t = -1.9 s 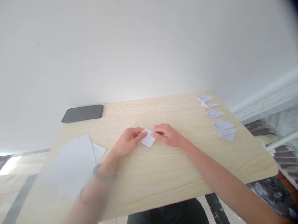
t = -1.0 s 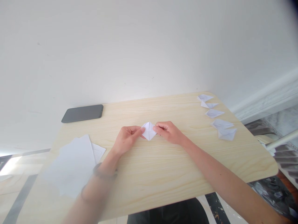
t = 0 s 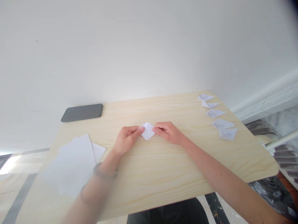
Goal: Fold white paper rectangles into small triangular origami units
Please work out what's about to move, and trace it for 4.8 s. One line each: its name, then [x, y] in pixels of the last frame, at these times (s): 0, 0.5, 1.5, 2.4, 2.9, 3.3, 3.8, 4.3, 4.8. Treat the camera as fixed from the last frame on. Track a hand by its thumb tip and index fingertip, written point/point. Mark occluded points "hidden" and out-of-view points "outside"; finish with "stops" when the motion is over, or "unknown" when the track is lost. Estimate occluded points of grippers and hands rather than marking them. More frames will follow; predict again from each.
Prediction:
folded white origami paper: [148, 131] [146, 132] [146, 137] [146, 128] [148, 127] [148, 128] [150, 130] [150, 130] [147, 128]
left hand: [145, 128]/[149, 132] [148, 131]/[148, 132] [148, 131]/[148, 132] [146, 129]/[143, 125] [146, 131]/[146, 127] [142, 131]/[146, 129] [143, 132]/[148, 131] [143, 133]/[148, 132] [144, 132]/[147, 128]
right hand: [154, 129]/[158, 136] [153, 132]/[156, 138] [152, 133]/[161, 139] [152, 132]/[152, 131] [153, 131]/[154, 129] [155, 128]/[153, 128] [157, 129]/[153, 128] [157, 128]/[151, 129] [152, 130]/[150, 131]

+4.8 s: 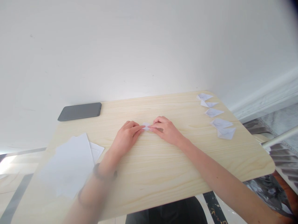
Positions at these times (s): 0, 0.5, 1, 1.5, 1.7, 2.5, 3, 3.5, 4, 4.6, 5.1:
left hand: [143, 131]/[146, 128] [142, 129]/[144, 128] [143, 129]/[143, 128] [142, 129]/[142, 126] [142, 130]/[144, 126] [144, 130]/[146, 128] [143, 129]/[143, 127] [144, 130]/[143, 128] [146, 131]/[144, 127] [142, 127]/[143, 134] [145, 130]/[146, 131]
right hand: [151, 129]/[149, 131] [151, 127]/[147, 125] [151, 126]/[148, 127] [151, 126]/[148, 127] [150, 126]/[149, 125] [150, 128]/[147, 128] [151, 127]/[148, 127] [150, 129]/[150, 127] [151, 126]/[149, 127] [150, 128]/[151, 132] [150, 128]/[152, 134]

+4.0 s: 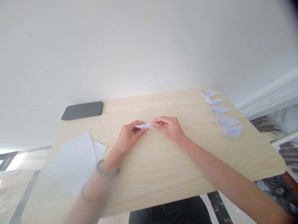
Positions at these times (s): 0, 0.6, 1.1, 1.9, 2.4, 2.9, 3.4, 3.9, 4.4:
left hand: [148, 130]/[146, 125] [144, 125]/[145, 133] [147, 129]/[148, 129] [148, 129]/[146, 125] [143, 121]/[145, 120] [145, 126]/[145, 121] [147, 127]/[147, 127] [146, 123]/[147, 121] [146, 127]/[150, 128]
right hand: [153, 124]/[151, 125] [152, 127]/[153, 131] [152, 127]/[154, 133] [153, 127]/[153, 131] [153, 126]/[154, 129] [153, 127]/[155, 131] [152, 128]/[154, 132] [152, 129]/[155, 133] [151, 130]/[156, 134]

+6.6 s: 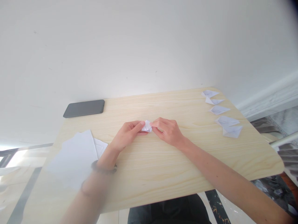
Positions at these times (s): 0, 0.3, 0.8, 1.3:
right hand: [155, 127]/[151, 128] [155, 127]/[151, 127] [149, 131]/[156, 133] [150, 132]/[158, 136]

